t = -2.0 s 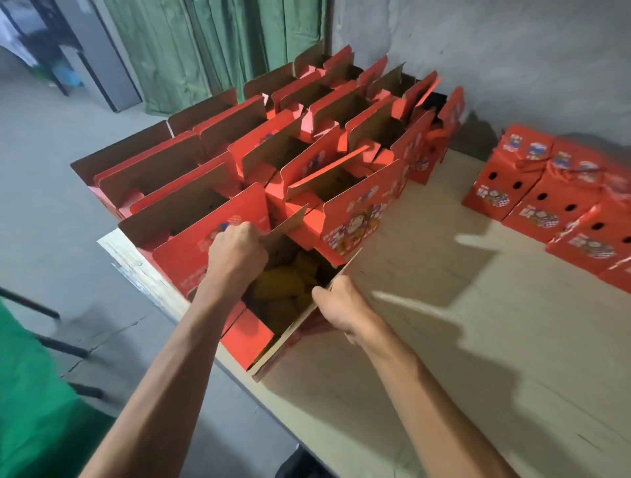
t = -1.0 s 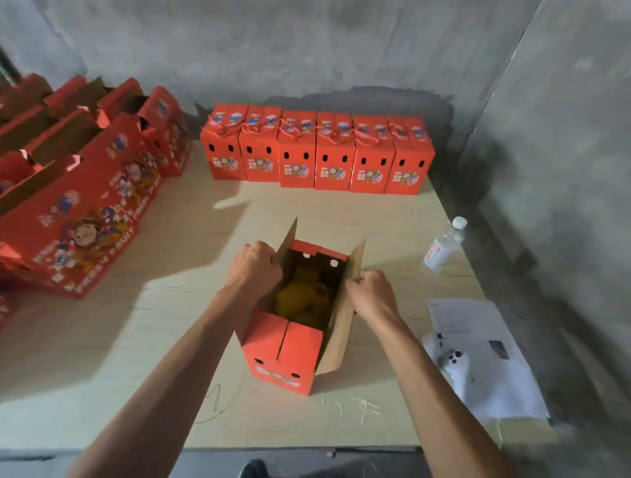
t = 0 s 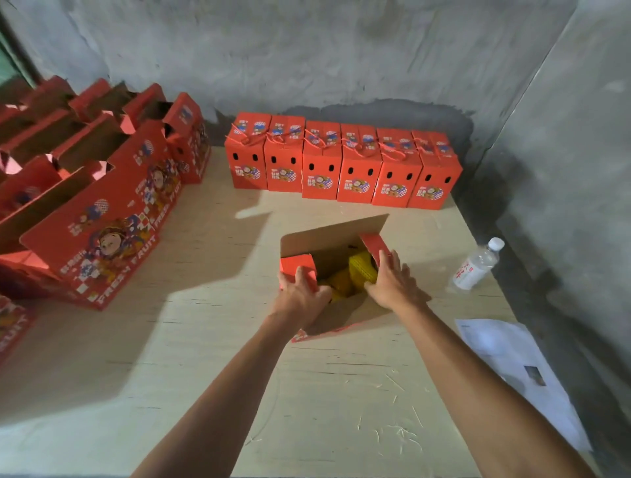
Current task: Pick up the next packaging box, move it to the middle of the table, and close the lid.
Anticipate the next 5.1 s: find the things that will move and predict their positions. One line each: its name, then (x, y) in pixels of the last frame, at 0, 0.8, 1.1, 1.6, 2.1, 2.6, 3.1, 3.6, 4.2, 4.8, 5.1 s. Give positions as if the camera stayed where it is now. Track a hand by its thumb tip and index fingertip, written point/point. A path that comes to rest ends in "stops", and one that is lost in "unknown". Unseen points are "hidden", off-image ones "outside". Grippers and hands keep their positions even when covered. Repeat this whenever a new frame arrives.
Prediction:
red cardboard fruit box: (340, 281) (341, 298) (340, 294) (342, 294) (343, 298) (342, 297) (340, 300) (341, 301) stops
left hand: (324, 288)/(305, 272) (280, 280)/(278, 255) (299, 301)/(301, 281) (299, 268)/(283, 223) (311, 283)/(301, 267) (306, 277)/(302, 260) (285, 265)/(269, 254) (288, 289)/(306, 284) (307, 310)/(306, 282) (327, 282)/(322, 276) (324, 277)/(320, 282)
right hand: (368, 284)/(382, 251) (422, 277)/(409, 257) (391, 295)/(391, 271) (390, 274)/(407, 242) (379, 288)/(387, 270) (403, 242)/(402, 266) (390, 287)/(387, 277) (392, 296)/(392, 287) (398, 316)/(398, 300) (380, 283)/(384, 287) (384, 280)/(387, 288)

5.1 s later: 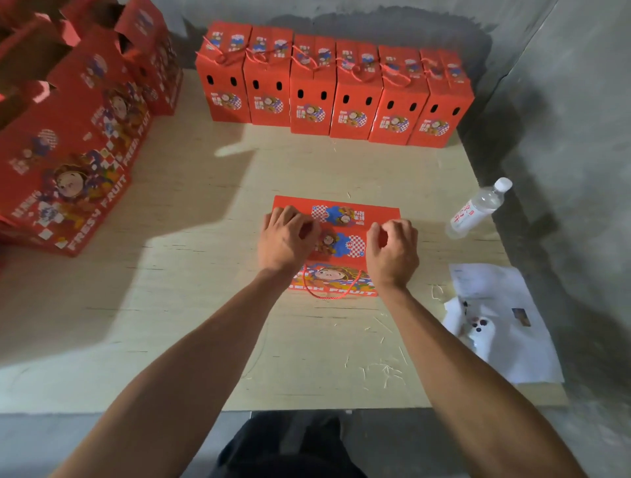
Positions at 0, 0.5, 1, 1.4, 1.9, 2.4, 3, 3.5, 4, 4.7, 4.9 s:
red cardboard fruit box: (335, 246) (334, 243) (335, 241) (334, 243) (325, 256) (312, 268) (285, 266) (349, 198) (455, 126) (482, 130) (488, 127)
left hand: (312, 221)/(308, 227) (315, 218)/(312, 220) (330, 217)/(319, 195) (336, 201)/(311, 206) (309, 210)/(289, 219) (289, 220)/(283, 218) (310, 141)/(289, 165) (363, 175)/(361, 157) (448, 143)/(439, 98) (478, 137)/(476, 113) (480, 115)/(478, 98)
right hand: (378, 224)/(381, 234) (370, 218)/(374, 225) (355, 213)/(365, 199) (370, 209)/(381, 202) (370, 237)/(377, 262) (362, 226)/(359, 263) (293, 160)/(289, 200) (379, 114)/(376, 124) (476, 51)/(473, 61) (507, 81)/(512, 100) (488, 74)/(487, 82)

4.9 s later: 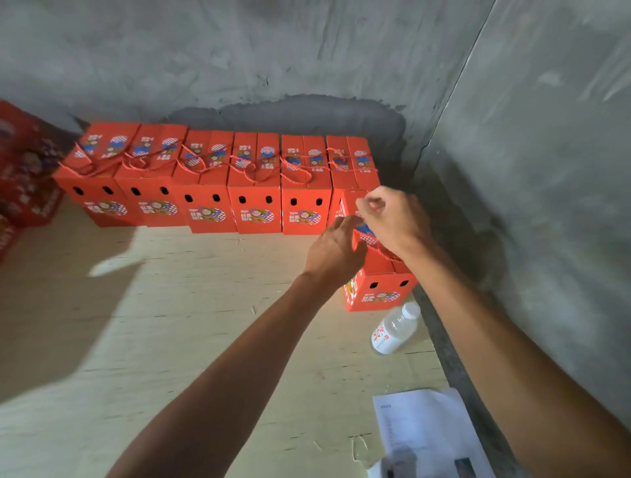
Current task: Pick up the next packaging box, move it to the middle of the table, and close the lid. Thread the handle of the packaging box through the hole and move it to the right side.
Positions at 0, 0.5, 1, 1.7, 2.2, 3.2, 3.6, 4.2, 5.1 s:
red cardboard fruit box: (375, 254) (398, 232) stops
red cardboard fruit box: (6, 239) (6, 239) (6, 239) outside outside (167, 380) (179, 374) (185, 374) (168, 373)
left hand: (362, 241)/(360, 219) outside/(7, 273) outside outside outside (18, 404)/(16, 348) (26, 396)/(33, 339) (118, 359)/(106, 321) outside
right hand: (361, 198)/(366, 202) (20, 268)/(55, 268) outside outside outside (147, 417)/(169, 377) (128, 425)/(172, 407) (142, 427)/(165, 404) (117, 362)/(121, 340)

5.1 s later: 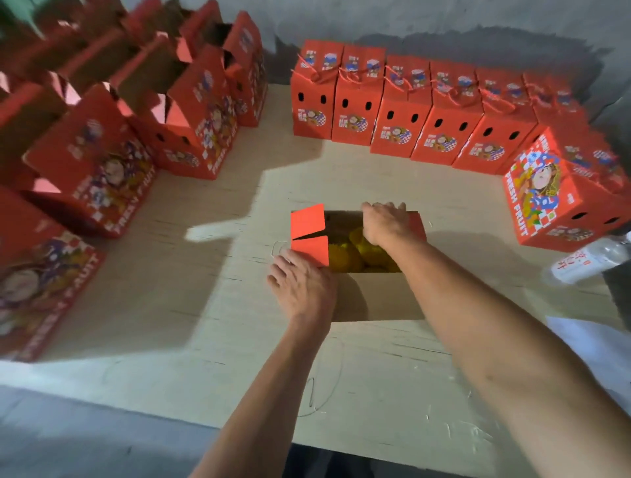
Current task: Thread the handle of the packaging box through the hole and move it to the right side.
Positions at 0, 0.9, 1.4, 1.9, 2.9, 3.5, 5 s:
left hand: (315, 274)/(295, 265) (331, 253)/(298, 224) (321, 212)/(295, 195) (319, 214)/(306, 200) (335, 231)/(335, 209) (336, 232)/(312, 197) (269, 262)/(294, 242)
right hand: (373, 221)/(369, 208) (421, 220)/(430, 214) (409, 217)/(418, 202) (404, 225)/(415, 212) (405, 223)/(448, 232) (392, 244)/(398, 215) (449, 288)/(422, 256)

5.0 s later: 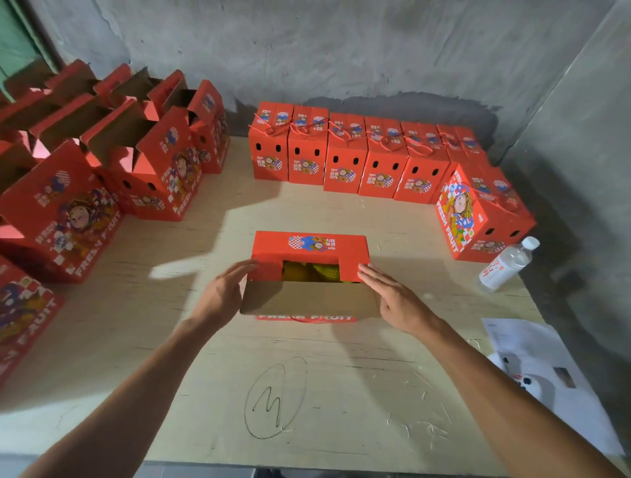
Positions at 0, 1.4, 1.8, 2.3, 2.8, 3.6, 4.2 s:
red cardboard fruit box: (310, 276) (311, 269) (310, 268) (310, 270) (313, 271) (286, 288) (279, 290)
left hand: (230, 285)/(253, 266) (294, 256)/(293, 248) (297, 255)/(298, 248) (305, 252)/(287, 235) (303, 249)/(290, 229) (284, 239)/(264, 258) (256, 263)/(248, 286)
right hand: (388, 295)/(363, 269) (349, 247)/(353, 257) (348, 248)/(351, 252) (353, 250)/(364, 234) (348, 250)/(366, 251) (313, 269)/(310, 286) (286, 274)/(291, 275)

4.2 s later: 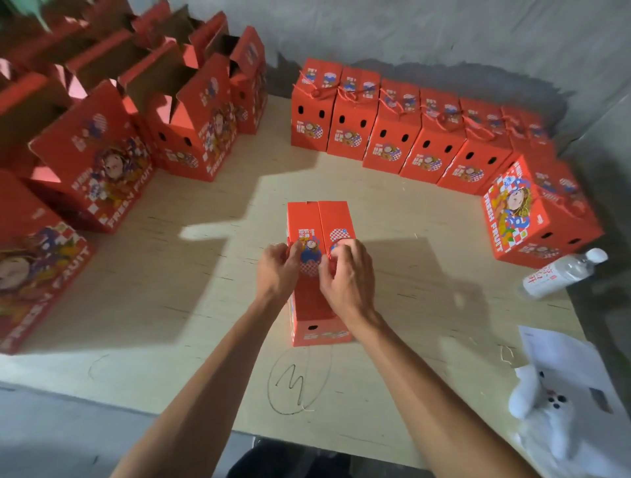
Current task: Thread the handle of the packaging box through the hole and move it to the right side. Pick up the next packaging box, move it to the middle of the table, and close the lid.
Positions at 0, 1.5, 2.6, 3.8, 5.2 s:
red cardboard fruit box: (322, 274) (444, 223) (474, 212) (476, 205) (476, 205)
red cardboard fruit box: (182, 120) (182, 120) (182, 120) (182, 120) (268, 170)
left hand: (297, 241)/(288, 264) (484, 191)/(477, 176) (516, 164)/(523, 154) (152, 102)/(154, 82) (207, 121)/(208, 126)
right hand: (330, 256)/(335, 258) (511, 122)/(516, 138) (550, 130)/(556, 134) (179, 98)/(200, 93) (294, 139)/(301, 123)

